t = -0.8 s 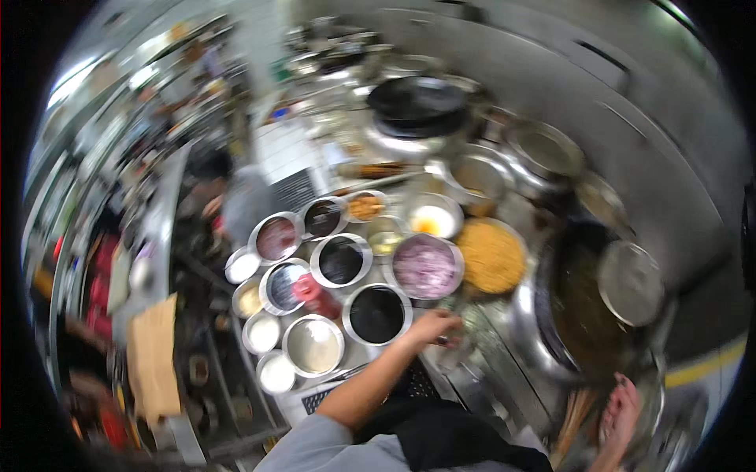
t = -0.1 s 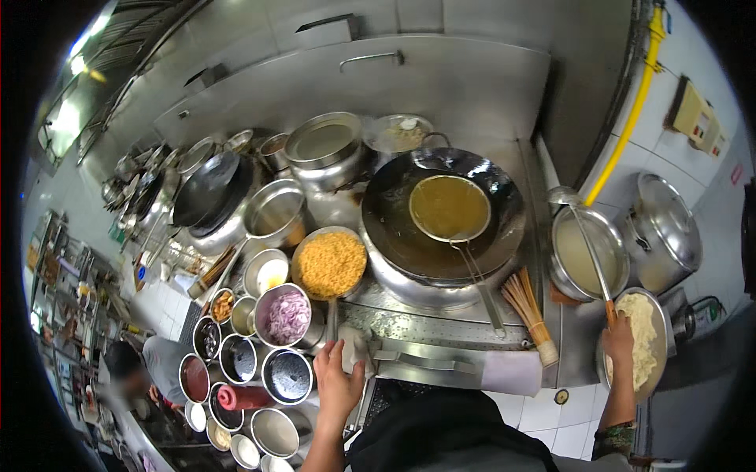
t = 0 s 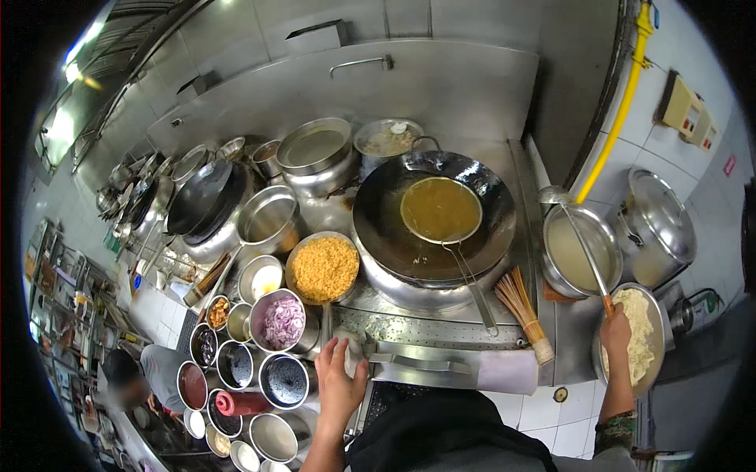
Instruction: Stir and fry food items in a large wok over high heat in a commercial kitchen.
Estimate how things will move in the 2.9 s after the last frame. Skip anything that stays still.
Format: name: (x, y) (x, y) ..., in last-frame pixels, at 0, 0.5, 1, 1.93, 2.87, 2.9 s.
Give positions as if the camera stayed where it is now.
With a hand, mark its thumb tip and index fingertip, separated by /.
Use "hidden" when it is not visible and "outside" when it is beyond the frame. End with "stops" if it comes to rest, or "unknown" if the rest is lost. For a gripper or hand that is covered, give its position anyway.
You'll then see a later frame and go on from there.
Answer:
long metal ladle with wooden handle: (582, 244) (508, 187) (321, 204) (269, 253) (279, 220) (281, 220)
left hand: (364, 364)/(345, 342) (501, 298)/(511, 292) (402, 209)/(436, 221) (352, 328)/(353, 332) (354, 335)/(353, 340) (354, 335)/(353, 339)
right hand: (611, 318)/(618, 309) (541, 335)/(530, 328) (396, 287)/(412, 257) (267, 181)/(288, 198) (262, 144)/(275, 157) (264, 149)/(277, 161)

